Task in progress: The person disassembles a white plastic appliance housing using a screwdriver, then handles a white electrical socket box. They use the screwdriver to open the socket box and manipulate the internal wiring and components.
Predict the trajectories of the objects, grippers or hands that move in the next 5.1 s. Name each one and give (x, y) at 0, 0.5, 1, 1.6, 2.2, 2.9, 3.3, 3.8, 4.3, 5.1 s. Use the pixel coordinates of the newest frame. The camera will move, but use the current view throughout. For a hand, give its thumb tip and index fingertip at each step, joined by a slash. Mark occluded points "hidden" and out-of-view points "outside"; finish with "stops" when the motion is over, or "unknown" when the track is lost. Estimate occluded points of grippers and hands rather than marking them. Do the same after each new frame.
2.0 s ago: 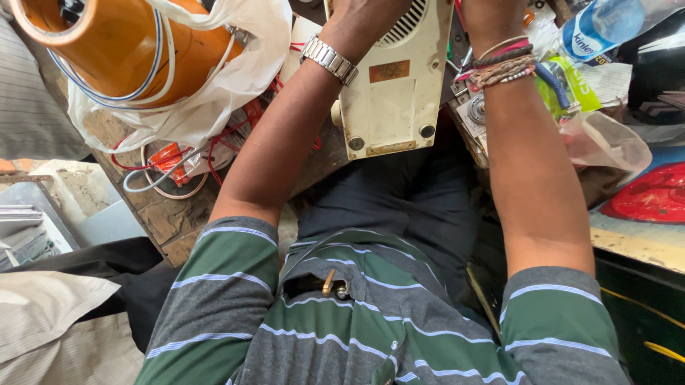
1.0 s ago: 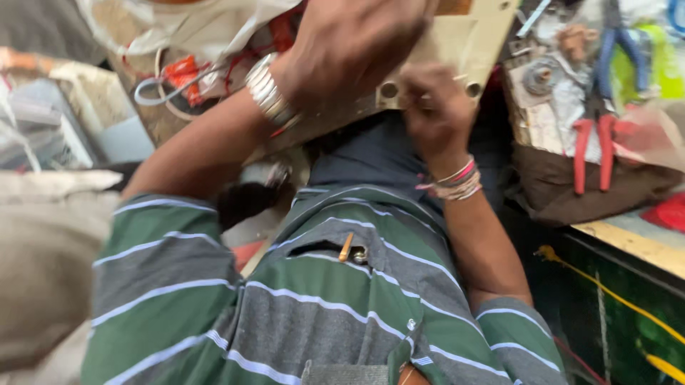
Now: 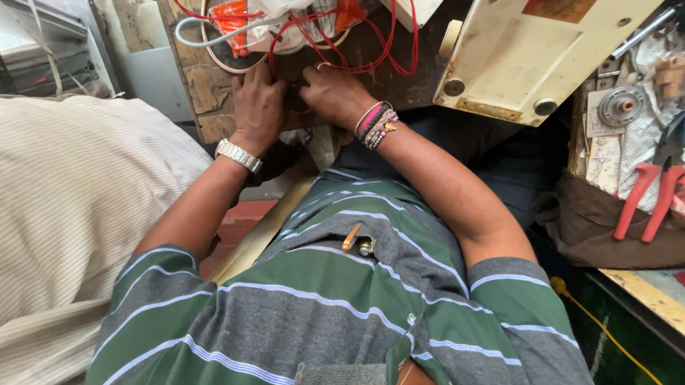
white plastic appliance housing: (530, 45) (530, 45) (530, 45) (530, 45) (530, 45) (530, 45) (530, 45) (530, 45) (532, 55) (567, 8)
left hand: (281, 93)/(282, 88) (292, 86)/(293, 83) (295, 90)/(297, 81) (402, 140)/(410, 130) (448, 114)/(447, 107) (453, 108)/(453, 101) (454, 106)/(451, 99) (452, 107)/(449, 101) (451, 106)/(448, 66) (454, 104)/(472, 53)
right hand: (313, 97)/(317, 97) (327, 79)/(327, 67) (313, 96)/(313, 95) (498, 152)/(501, 143) (539, 128)/(541, 124) (545, 119)/(548, 123) (546, 120)/(548, 122) (545, 120)/(548, 123) (541, 122)/(548, 110) (558, 128)/(542, 117)

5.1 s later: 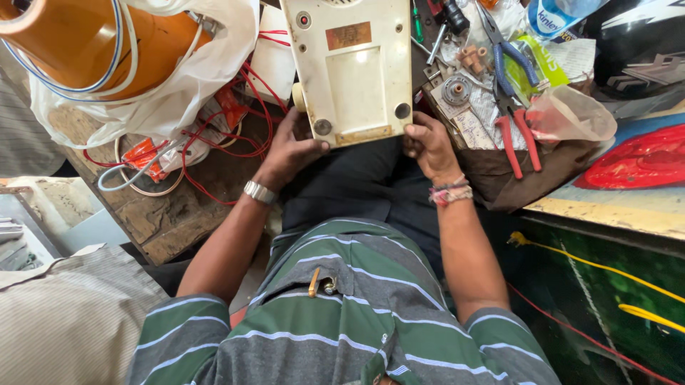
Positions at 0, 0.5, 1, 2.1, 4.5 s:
white plastic appliance housing: (352, 53) (338, 49) (338, 48) (317, 68) (333, 56)
left hand: (323, 145)/(319, 103) (307, 140)/(309, 103) (316, 149)/(314, 109) (318, 154)/(313, 108) (313, 78)/(282, 6)
right hand: (410, 127)/(400, 123) (434, 100)/(449, 96) outside (300, 30)/(287, 14) outside

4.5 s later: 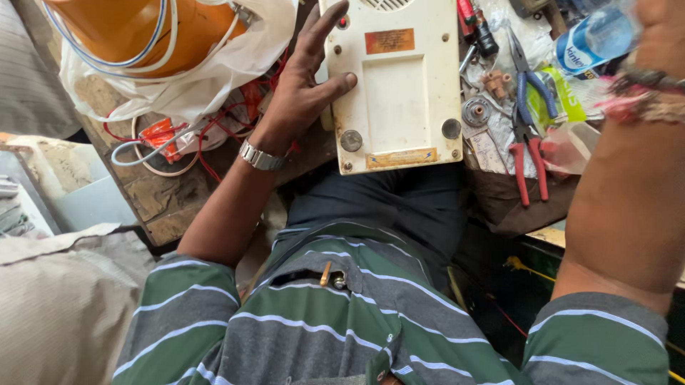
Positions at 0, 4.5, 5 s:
left hand: (354, 85)/(338, 14) (351, 170)/(323, 89) (356, 178)/(330, 92)

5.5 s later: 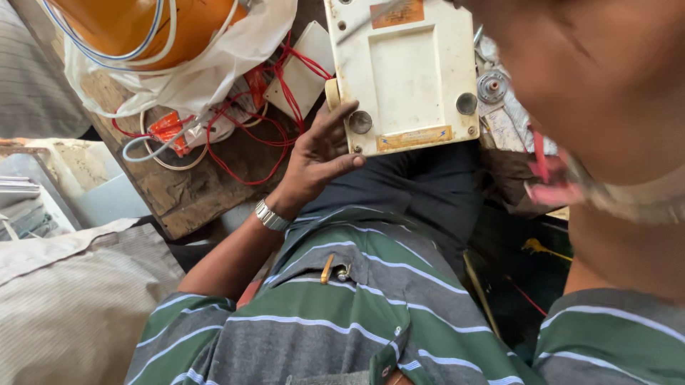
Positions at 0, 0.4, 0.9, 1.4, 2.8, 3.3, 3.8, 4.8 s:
white plastic appliance housing: (405, 59) (386, 56) (364, 61) (402, 10) (402, 15) (397, 26) (405, 10) outside
orange-handled screwdriver: (380, 15) (451, 111) (414, 102) (413, 107) (411, 123) (397, 161) (408, 149) (436, 115)
left hand: (360, 163)/(355, 100) (358, 155)/(364, 132) (360, 153)/(365, 137) (357, 155)/(360, 139) (370, 158)/(372, 127) (369, 151)/(374, 126) (356, 161)/(355, 136) (358, 161)/(365, 144)
right hand: (458, 41)/outside (416, 137)/(468, 35) (405, 133)/(411, 53) (389, 173)/(347, 109) (375, 199)/(331, 149) (371, 209)/(327, 154) (398, 176)/(353, 130) (394, 214)/(368, 51)

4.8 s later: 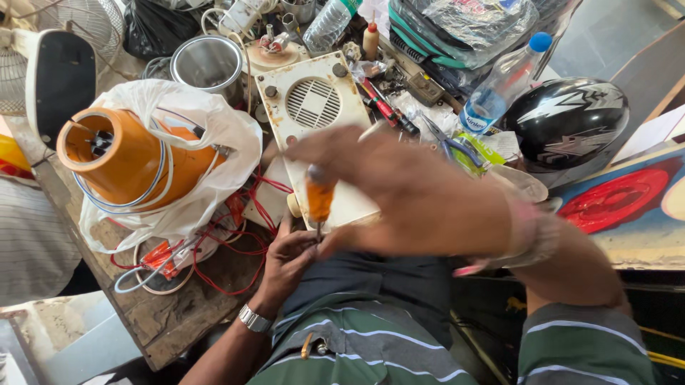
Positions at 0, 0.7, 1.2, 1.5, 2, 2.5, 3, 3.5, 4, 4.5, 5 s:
white plastic appliance housing: (324, 128) (320, 135) (329, 188) (326, 146) (324, 139) (329, 139) (329, 147) (331, 143) (324, 141) (332, 136) (335, 145)
orange-handled screwdriver: (319, 198) (345, 230) (342, 279) (342, 242) (309, 232) (314, 191) (307, 231) (319, 220) (329, 208) (479, 162) (466, 176)
left hand: (318, 250)/(322, 235) (320, 238)/(322, 227) (324, 289)/(323, 276) (321, 251)/(323, 240) (315, 252)/(315, 229) (321, 252)/(324, 238) (318, 250)/(311, 221) (318, 250)/(304, 215) (311, 245)/(308, 223) (356, 241)/(361, 215) (364, 223)/(388, 198)
right hand: (315, 261)/(272, 174) (400, 235)/(394, 152) (469, 189)/(508, 78) (432, 225)/(455, 140) (319, 270)/(266, 245) (316, 242)/(275, 208) (304, 284)/(246, 268) (314, 250)/(271, 223) (335, 244)/(304, 215) (464, 172)/(499, 128) (455, 185)/(479, 134)

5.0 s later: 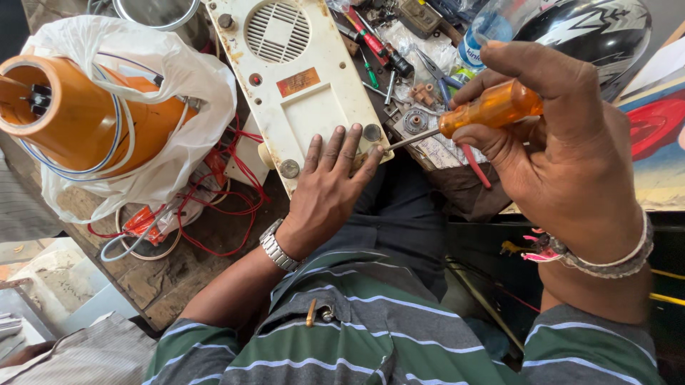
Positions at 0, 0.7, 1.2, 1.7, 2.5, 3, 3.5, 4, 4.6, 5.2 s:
orange-handled screwdriver: (476, 115) (477, 119) (466, 120) (430, 131) (464, 145) (460, 153) (467, 144) (462, 153) stops
left hand: (354, 177)/(379, 146) (354, 177)/(379, 146) (354, 178)/(380, 147) (352, 182)/(371, 147) (360, 187)/(364, 147) (361, 191)/(365, 149) stops
right hand: (460, 129)/(497, 52) (456, 131)/(492, 57) (451, 133)/(480, 59) (427, 159)/(420, 85) (463, 174)/(485, 91) (462, 196)/(448, 142) (456, 161)/(489, 80) (468, 186)/(466, 136) (461, 192)/(457, 150) (471, 188)/(476, 127)

